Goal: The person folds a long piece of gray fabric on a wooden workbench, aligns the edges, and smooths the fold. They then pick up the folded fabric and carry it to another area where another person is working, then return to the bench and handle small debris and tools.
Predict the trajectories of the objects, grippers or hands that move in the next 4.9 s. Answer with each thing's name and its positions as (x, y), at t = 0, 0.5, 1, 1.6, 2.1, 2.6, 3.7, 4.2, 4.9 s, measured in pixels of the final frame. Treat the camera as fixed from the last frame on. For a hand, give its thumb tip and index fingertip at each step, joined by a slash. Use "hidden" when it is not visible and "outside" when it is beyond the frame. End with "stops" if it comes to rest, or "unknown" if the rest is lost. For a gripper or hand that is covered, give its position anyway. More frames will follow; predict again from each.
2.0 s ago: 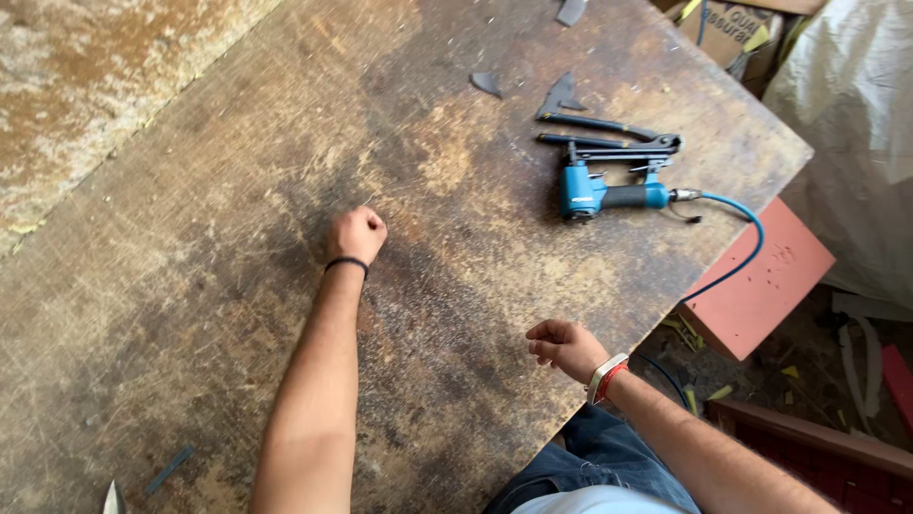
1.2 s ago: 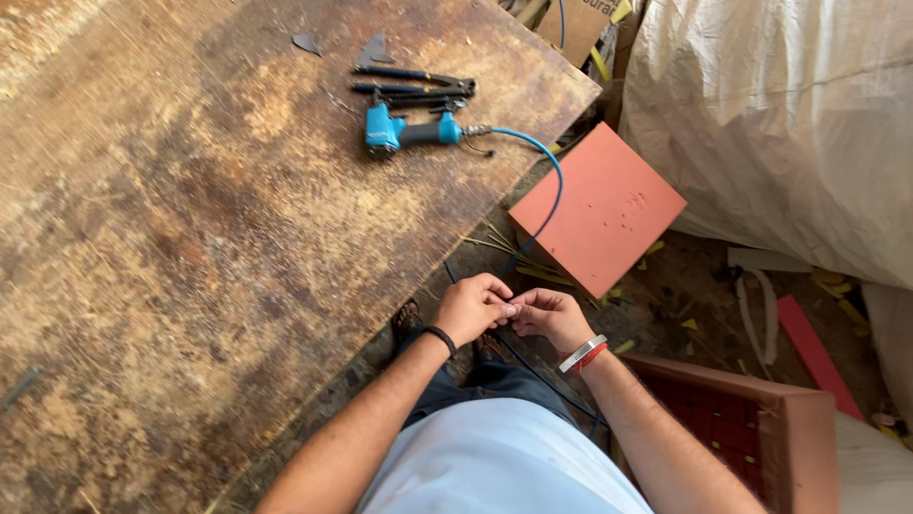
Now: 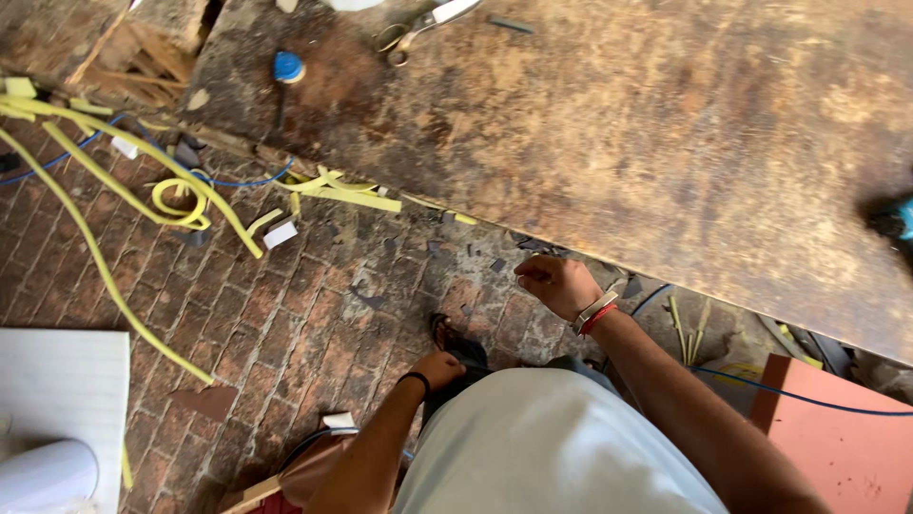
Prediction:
white earbud case: hidden hidden hidden hidden hidden hidden (375, 294) (362, 188) (396, 159)
left hand: (470, 371)/(460, 370) (467, 358)/(458, 364) (469, 355)/(453, 351) (457, 335)/(445, 345) (462, 340)/(452, 335) (452, 336)/(453, 339) (375, 283)/(380, 279) (362, 186)/(371, 179) (417, 162)/(405, 150)
right hand: (522, 280)/(519, 271) (478, 280)/(476, 272) (487, 262)/(487, 259) (493, 224)/(487, 227) (495, 211)/(488, 214) (506, 219)/(499, 222) (501, 136)/(494, 128) unknown

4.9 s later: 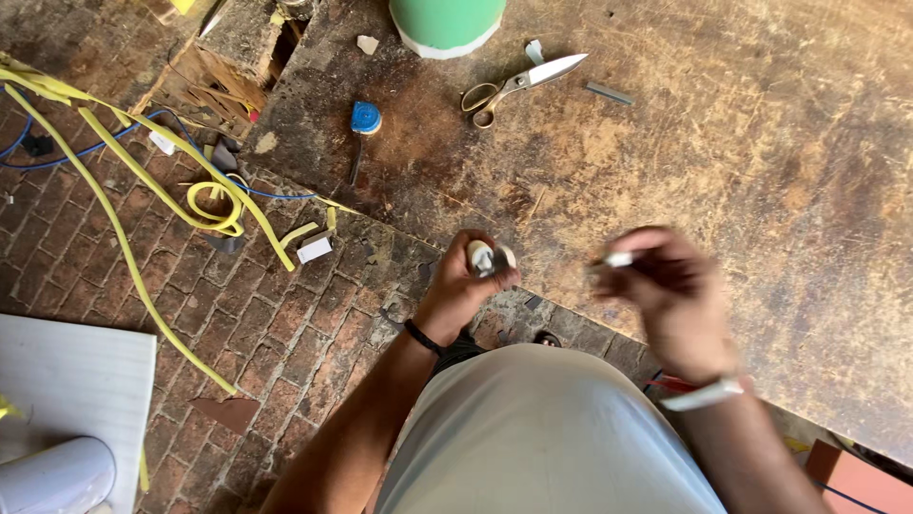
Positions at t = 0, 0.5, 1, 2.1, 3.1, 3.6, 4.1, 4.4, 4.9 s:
brass-handled scissors: (515, 84) (515, 84) (515, 84) (515, 84) (515, 84) (527, 68) (460, 169) (466, 192) (466, 192)
strip of staples: (609, 93) (609, 93) (609, 93) (609, 93) (609, 93) (590, 107) (529, 143) stops
white earbud case: (488, 258) (521, 245) (500, 263) hidden hidden hidden hidden hidden hidden
white earbud: (618, 260) (535, 256) hidden hidden hidden hidden hidden hidden hidden
pale blue-white scrap: (535, 51) (535, 51) (535, 51) (535, 51) (535, 51) (535, 51) (535, 51) (527, 60) (461, 210)
small off-white scrap: (367, 44) (367, 44) (367, 44) (367, 44) (367, 44) (367, 44) (367, 44) (370, 56) (451, 226)
left hand: (512, 268)/(496, 247) (494, 243)/(516, 227) (493, 251)/(507, 250) (451, 371)/(444, 355) (430, 242)/(430, 229) (504, 140)/(518, 99) (439, 181)/(443, 175) (381, 94)/(388, 85) (453, 229)/(462, 214)
right hand: (620, 268)/(618, 252) (534, 273)/(545, 256) (566, 270)/(561, 248) (495, 300)/(486, 288) (550, 186)/(559, 172) (597, 130)/(595, 131) (528, 148)/(546, 142) (505, 101)/(536, 89) (456, 230)/(459, 230)

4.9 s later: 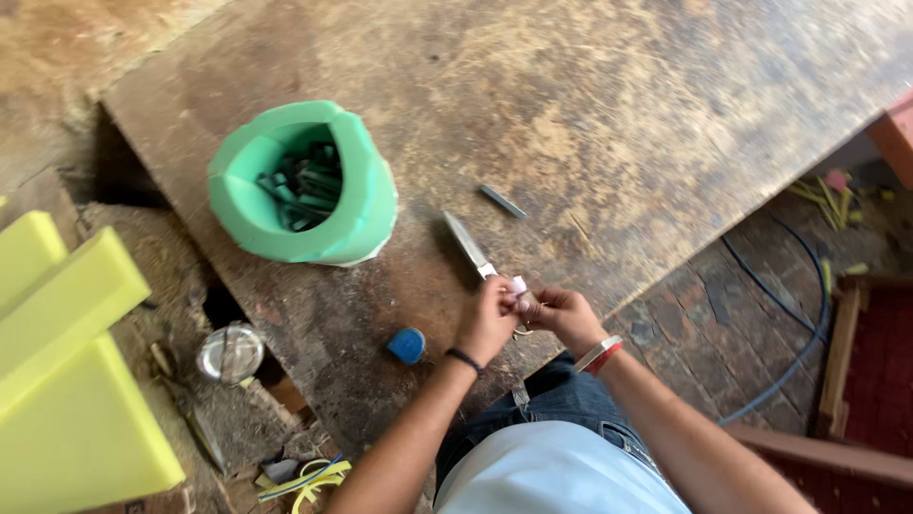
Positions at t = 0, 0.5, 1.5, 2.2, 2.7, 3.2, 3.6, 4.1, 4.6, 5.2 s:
blue pneumatic staple gun: hidden outside outside outside outside outside (831, 52) (657, 84) (588, 126) (670, 144)
brass-handled scissors: (484, 266) (474, 270) hidden hidden (456, 255) stops
strip of staples: (501, 201) (501, 201) (501, 201) (501, 201) (501, 201) (501, 201) (501, 201) (501, 201) (501, 201) (517, 155)
pale blue-white scrap: (519, 287) (840, 260) hidden hidden hidden hidden hidden hidden hidden hidden
small off-white scrap: (509, 298) (831, 303) hidden hidden hidden hidden hidden hidden hidden hidden
blue air hose: hidden outside outside outside (793, 150) (730, 213) (667, 266) (642, 268) (615, 273) (598, 316)
left hand: (526, 302)/(515, 286) (535, 296)/(531, 278) (769, 102)/(763, 105) (813, 43)/(800, 48) outside outside (848, 119)/(809, 94) (557, 178)/(566, 159) (465, 215)/(464, 218) (530, 162)/(519, 156)
right hand: (526, 299)/(522, 294) (773, 283)/(758, 280) outside outside outside outside (767, 45)/(760, 77) (641, 70)/(631, 99) (577, 117)/(558, 131) (690, 125)/(655, 132)

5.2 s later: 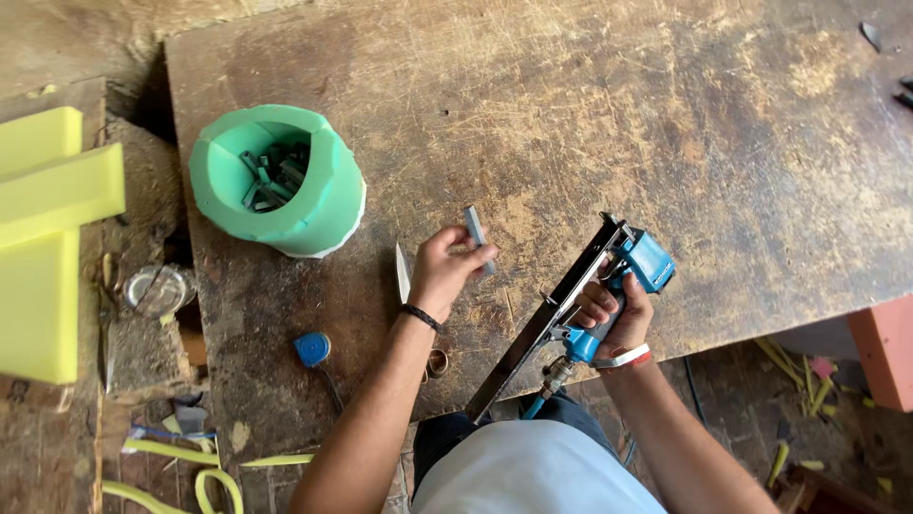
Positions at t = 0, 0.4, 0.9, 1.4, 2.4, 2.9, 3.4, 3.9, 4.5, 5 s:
blue pneumatic staple gun: (606, 286) (630, 276) (667, 251) (580, 258) (556, 272) (467, 305) (546, 236) (543, 259) (552, 258) (504, 272)
strip of staples: (479, 238) (586, 231) hidden hidden hidden hidden hidden hidden hidden hidden
blue air hose: (532, 408) (547, 392) (553, 371) (535, 394) (497, 426) (476, 444) (483, 396) (508, 416) (536, 404) (627, 385)
left hand: (486, 249)/(481, 240) (592, 256)/(568, 242) (546, 318)/(555, 307) (513, 258)/(521, 271) (536, 437)/(505, 363) (443, 363)/(426, 328) (338, 350)/(361, 303) (471, 259)/(473, 250) (475, 249)/(510, 267) (418, 305)/(392, 298)
right hand: (634, 276)/(605, 269) (636, 254)/(602, 251) (659, 210)/(627, 210) (579, 222)/(549, 226) (572, 217)/(533, 230) (482, 263)/(453, 293) (566, 196)/(533, 206) (552, 237)/(515, 241) (554, 242)/(521, 243) (508, 298)/(511, 270)

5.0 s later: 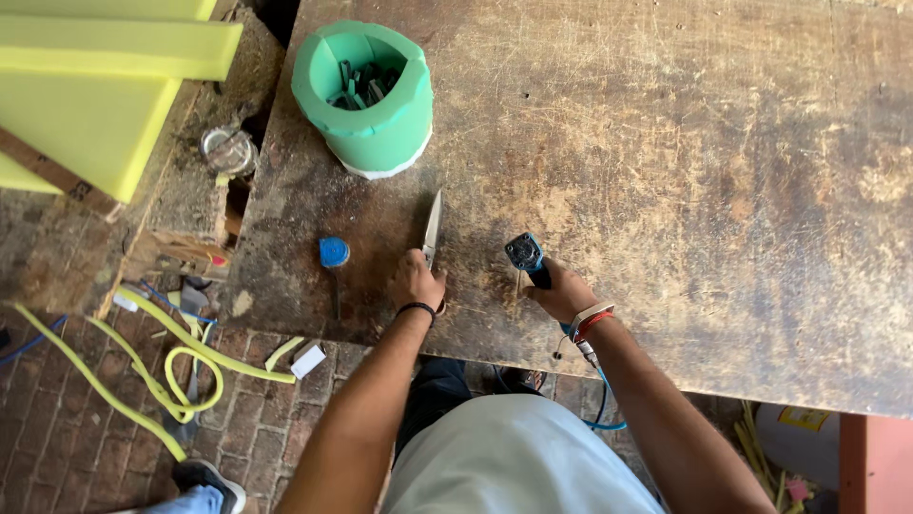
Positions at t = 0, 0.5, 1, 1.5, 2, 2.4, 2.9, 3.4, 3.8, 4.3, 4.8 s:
blue pneumatic staple gun: (531, 264) (545, 271) (542, 282) (603, 344) (883, 469) outside outside outside stops
brass-handled scissors: (428, 254) (377, 232) (411, 267) stops
blue air hose: (606, 414) (557, 405) (617, 389) (696, 503) outside outside outside outside stops
left hand: (441, 270)/(420, 255) (414, 258)/(403, 239) (480, 188)/(476, 181) (472, 182)/(462, 177) (705, 356)/(697, 357) (792, 349)/(784, 358) (861, 360)/(852, 368) outside (889, 315)/(878, 311) (876, 270)/(871, 268) (905, 210)/(891, 176)
right hand: (525, 291)/(537, 269) (544, 299)/(558, 292) (537, 310)/(554, 304) (584, 373)/(603, 362) (817, 489)/(858, 466) (912, 512)/outside outside outside outside outside outside

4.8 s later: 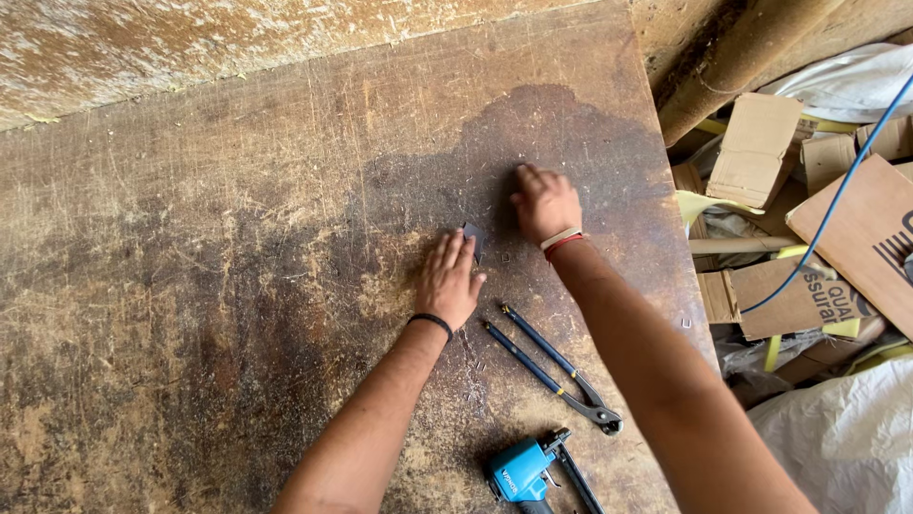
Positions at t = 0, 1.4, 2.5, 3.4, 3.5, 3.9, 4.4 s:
pincers with dark blue handles: (553, 371) (362, 405) outside outside outside outside (27, 355)
leaf-shaped gray fabric scrap: (472, 240) (616, 285) hidden hidden hidden hidden hidden
left hand: (486, 271)/(468, 232) (384, 444)/(360, 456) outside outside outside outside (14, 332)/(22, 322)
right hand: (506, 203)/(513, 171) (459, 401)/(462, 378) outside outside/(3, 467) outside/(8, 466) (0, 462)/(22, 457) (27, 359)/(39, 362)

